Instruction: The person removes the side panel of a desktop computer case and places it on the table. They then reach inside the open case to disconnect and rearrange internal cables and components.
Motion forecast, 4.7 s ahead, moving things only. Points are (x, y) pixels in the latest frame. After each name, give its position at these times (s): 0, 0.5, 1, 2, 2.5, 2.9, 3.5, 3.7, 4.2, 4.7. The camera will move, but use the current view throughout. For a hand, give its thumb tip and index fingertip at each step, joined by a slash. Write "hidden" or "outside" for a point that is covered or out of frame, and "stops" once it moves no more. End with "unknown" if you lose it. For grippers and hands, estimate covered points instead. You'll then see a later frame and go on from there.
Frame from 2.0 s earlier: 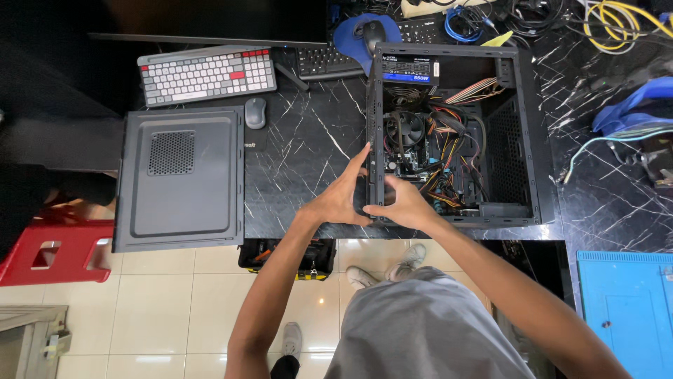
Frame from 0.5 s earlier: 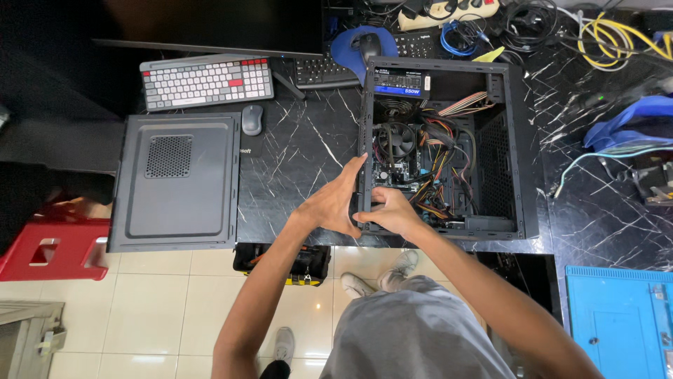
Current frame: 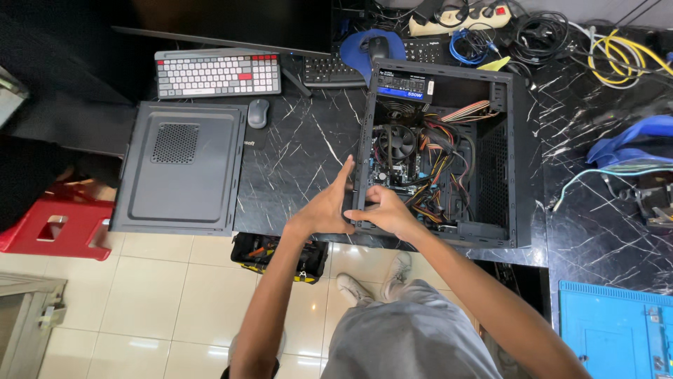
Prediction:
bundle of multicolored power supply cables: (440, 160) (440, 160) (440, 160) (438, 160) (439, 184) (436, 171) (432, 170) (432, 169) (432, 167) (426, 159)
left hand: (352, 232)/(351, 155) (381, 187)/(362, 159) (366, 158)/(353, 142) (434, 91)/(415, 47) (405, 110)/(433, 58) (404, 110)/(431, 56) (406, 116)/(433, 58) stops
right hand: (349, 217)/(360, 200) (389, 202)/(392, 187) (459, 175)/(455, 165) (418, 147)/(426, 148) (429, 170)/(431, 175) (423, 154)/(425, 156) (420, 147)/(427, 151) (420, 148)/(426, 149) (422, 147)/(428, 152) (421, 140)/(429, 145)

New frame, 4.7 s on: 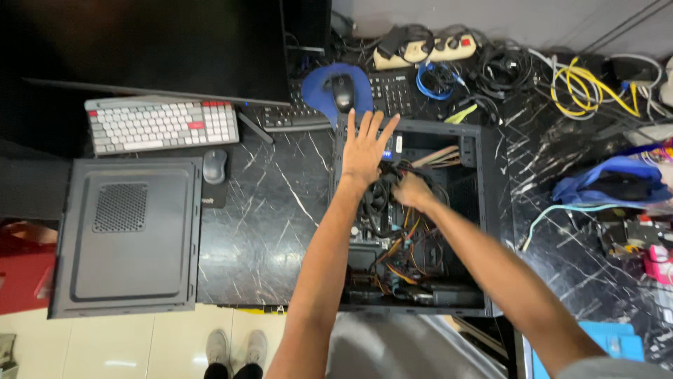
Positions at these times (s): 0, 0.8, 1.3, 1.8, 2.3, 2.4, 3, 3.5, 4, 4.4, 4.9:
left hand: (379, 172)/(397, 116) (391, 163)/(382, 124) (352, 154)/(353, 121) (349, 153)/(351, 122) (349, 151)/(353, 121) (350, 150)/(352, 120) (352, 152)/(354, 123) (349, 150)/(354, 122) stops
right hand: (391, 188)/(400, 190) (391, 197)/(404, 184) (344, 190)/(346, 184) (341, 184)/(345, 187) (340, 187)/(343, 189) (341, 185)/(343, 188) (340, 185)/(341, 187) (340, 188)/(341, 187) (344, 190)/(342, 186) (341, 187)/(338, 182) (341, 192)/(347, 184)

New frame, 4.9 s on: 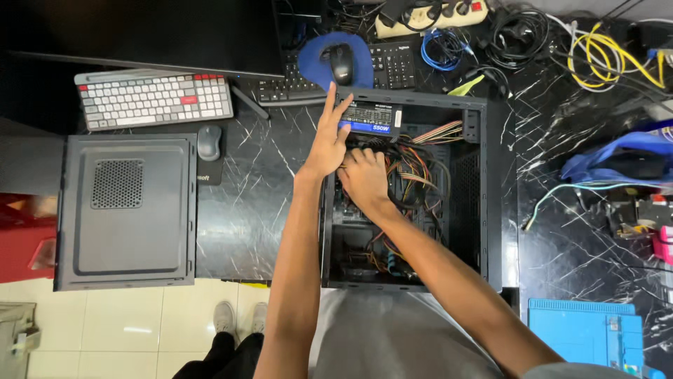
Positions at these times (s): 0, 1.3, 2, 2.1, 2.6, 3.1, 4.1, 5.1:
bundle of multicolored power supply cables: (410, 175) (408, 171) (432, 166) (431, 167) (421, 171) stops
left hand: (346, 121)/(352, 95) (383, 176)/(389, 155) (453, 207)/(455, 194) (481, 209)/(472, 186) (464, 223)/(458, 203) (442, 220)/(442, 211) (435, 228)/(418, 231) (375, 206)/(339, 171)
right hand: (340, 171)/(346, 163) (385, 198)/(396, 187) (442, 159)/(449, 154) (440, 163)/(455, 142) (426, 173)/(434, 149) (427, 174)/(434, 144) (395, 198)/(389, 185) (422, 164)/(421, 157)

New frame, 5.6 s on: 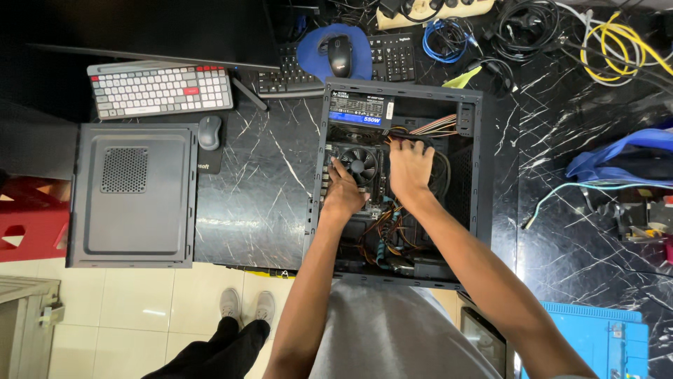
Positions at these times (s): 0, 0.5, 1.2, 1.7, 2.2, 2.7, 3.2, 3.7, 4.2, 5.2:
left hand: (368, 195)/(335, 161) (359, 192)/(335, 166) (386, 235)/(379, 232) (387, 233)/(378, 219) (390, 237)/(377, 216) (383, 236)/(376, 231) (379, 237)/(377, 224) (382, 241)/(378, 232) (383, 242)/(377, 224) (387, 243)/(379, 234)
right hand: (398, 158)/(397, 147) (390, 180)/(386, 170) (401, 211)/(392, 195) (398, 202)/(390, 202) (395, 202)/(385, 203) (392, 200)/(388, 204) (394, 203)/(388, 205) (398, 203)/(394, 206) (392, 204)/(394, 211) (400, 201)/(401, 210)

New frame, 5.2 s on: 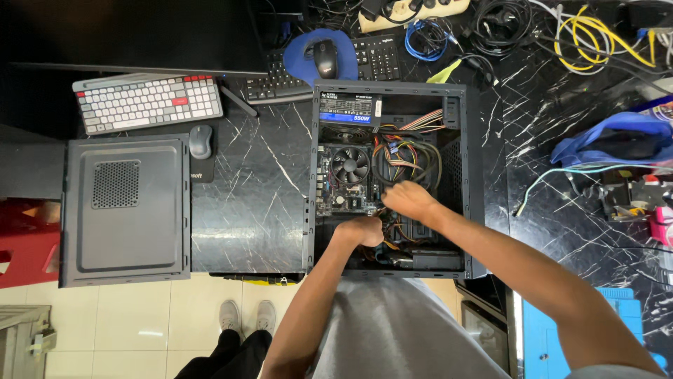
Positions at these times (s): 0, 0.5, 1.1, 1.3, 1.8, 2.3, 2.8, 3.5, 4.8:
left hand: (382, 237)/(375, 230) (382, 236)/(374, 231) (377, 237)/(369, 227) (373, 237)/(366, 231) (377, 237)/(369, 234) (376, 236)/(369, 231) (380, 234)/(377, 224) (387, 239)/(389, 219) (386, 247)/(386, 217)
right hand: (392, 197)/(394, 205) (377, 205)/(378, 202) (380, 210)/(378, 211) (379, 213)/(378, 214) (377, 210)/(378, 214) (379, 210)/(379, 212) (390, 205)/(388, 209) (394, 178)/(394, 178) (395, 210)/(397, 197)

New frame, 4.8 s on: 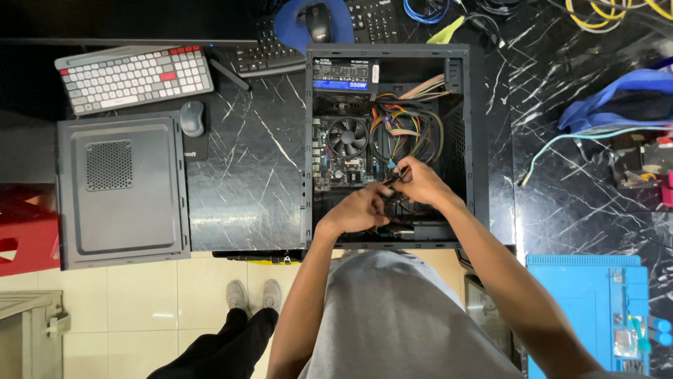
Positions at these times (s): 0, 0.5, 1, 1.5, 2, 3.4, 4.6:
left hand: (387, 222)/(386, 192) (407, 230)/(406, 225) (406, 229)/(408, 225) (403, 232)/(397, 222) (400, 234)/(402, 216) (393, 234)/(400, 225) (413, 175)/(417, 161)
right hand: (395, 185)/(398, 172) (390, 182)/(395, 177) (393, 188)/(392, 178) (386, 193)/(392, 175) (388, 190)/(391, 175) (415, 200)/(415, 195) (393, 211)/(390, 182)

